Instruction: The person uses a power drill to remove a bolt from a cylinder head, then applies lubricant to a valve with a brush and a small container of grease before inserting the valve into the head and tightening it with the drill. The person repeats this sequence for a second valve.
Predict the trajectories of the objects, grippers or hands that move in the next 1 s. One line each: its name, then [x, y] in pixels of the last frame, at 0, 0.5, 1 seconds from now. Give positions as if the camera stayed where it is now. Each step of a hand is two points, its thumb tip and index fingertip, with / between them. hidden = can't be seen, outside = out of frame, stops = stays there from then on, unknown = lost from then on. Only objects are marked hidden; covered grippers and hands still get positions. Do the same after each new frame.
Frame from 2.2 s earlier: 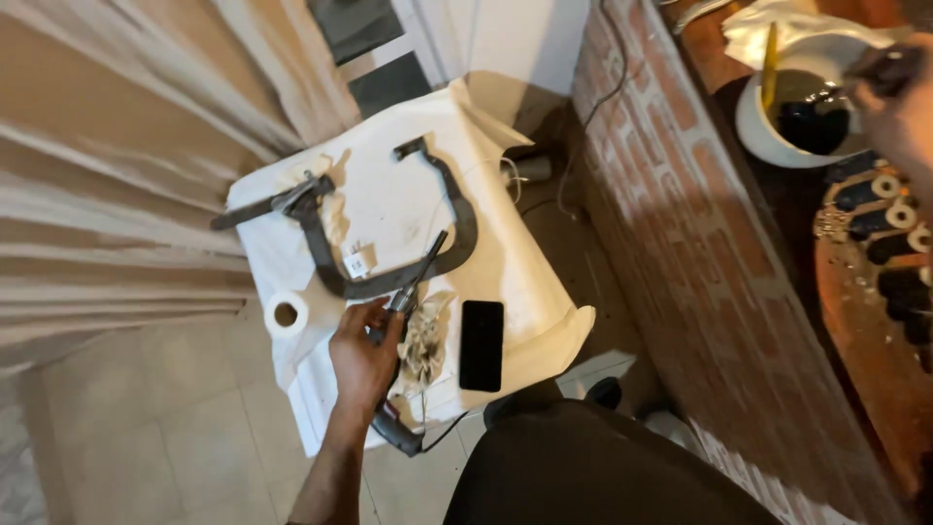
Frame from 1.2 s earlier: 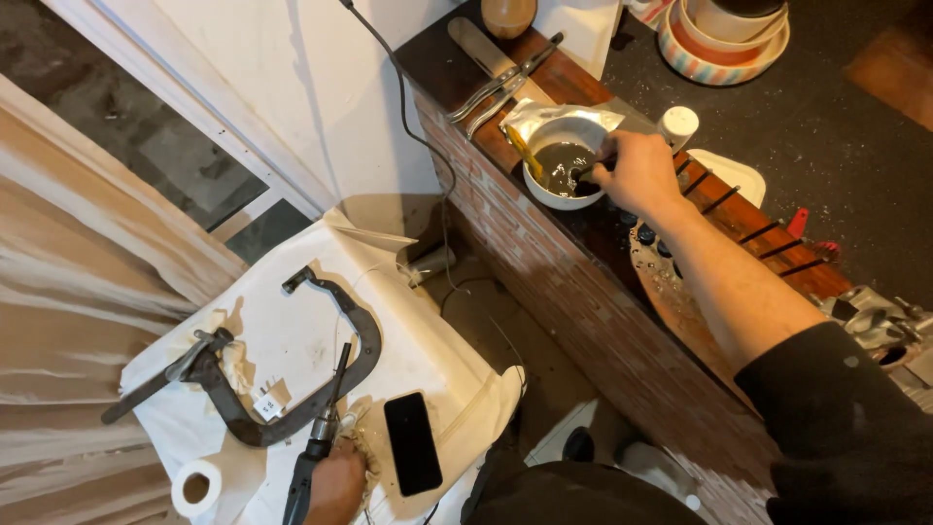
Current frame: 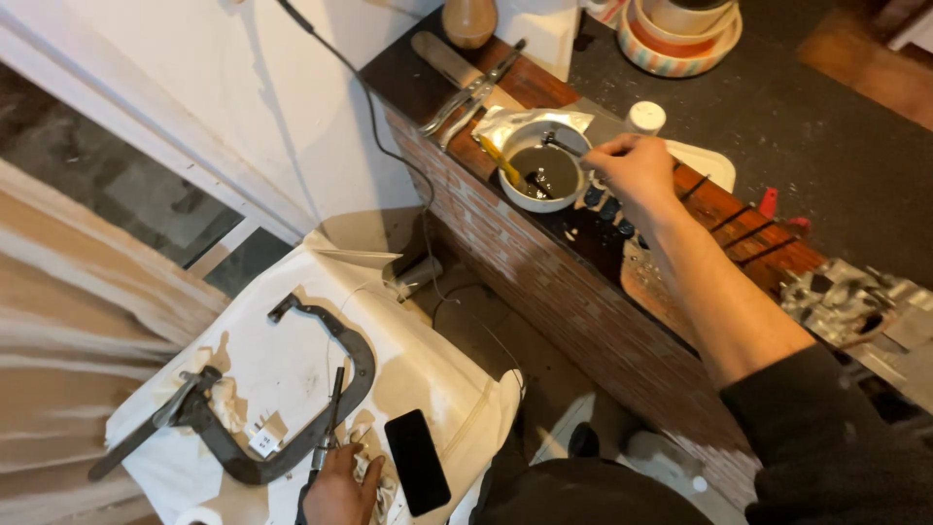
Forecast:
metal engine valve: [569, 149] [568, 141] [547, 183]
right hand: [588, 160]/[595, 162] [572, 168]/[580, 161] [556, 213]/[545, 192]

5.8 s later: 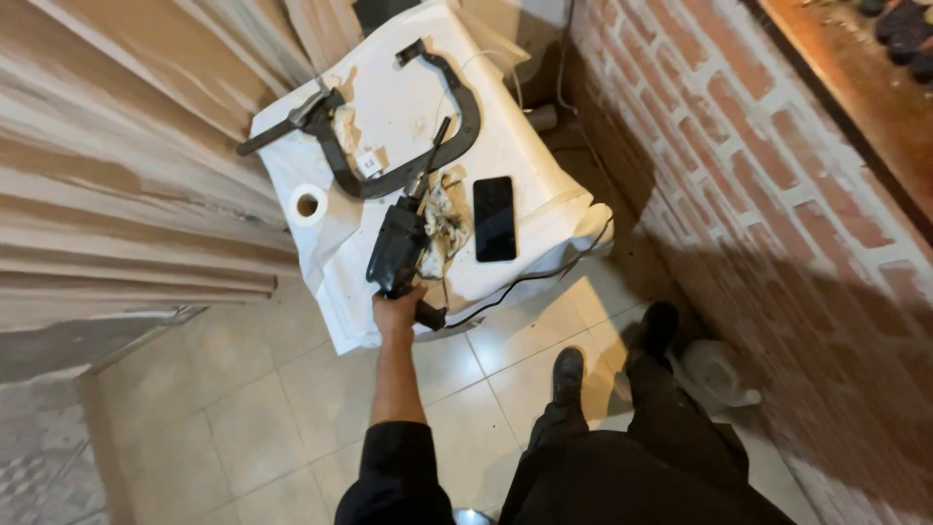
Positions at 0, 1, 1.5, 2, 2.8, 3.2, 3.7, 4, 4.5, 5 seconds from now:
corded power drill: [397, 245] [438, 293] [692, 388] [731, 401] [747, 425] [744, 422] [758, 429] [762, 436] [756, 435] [767, 443]
left hand: [427, 286]/[391, 289] [475, 360]/[499, 361] [664, 460]/[664, 422] [710, 476]/[694, 427] [737, 496]/[706, 439] [731, 492]/[701, 447] [755, 505]/[717, 446] [757, 509]/[722, 454] [755, 511]/[715, 456] [771, 522]/[727, 461]

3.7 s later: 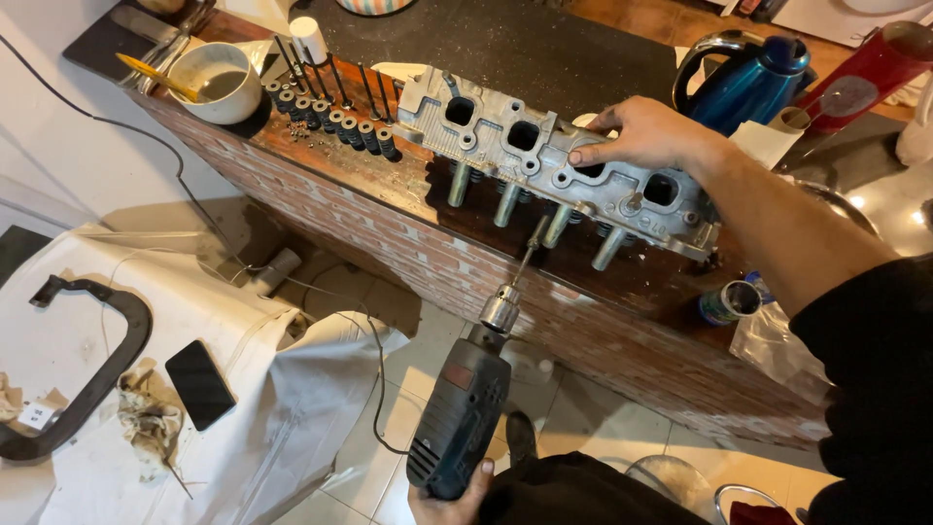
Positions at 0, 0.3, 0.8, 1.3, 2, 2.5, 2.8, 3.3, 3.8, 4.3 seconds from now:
left hand: [487, 469]/[449, 443] [491, 471]/[455, 446] [489, 474]/[452, 452] stops

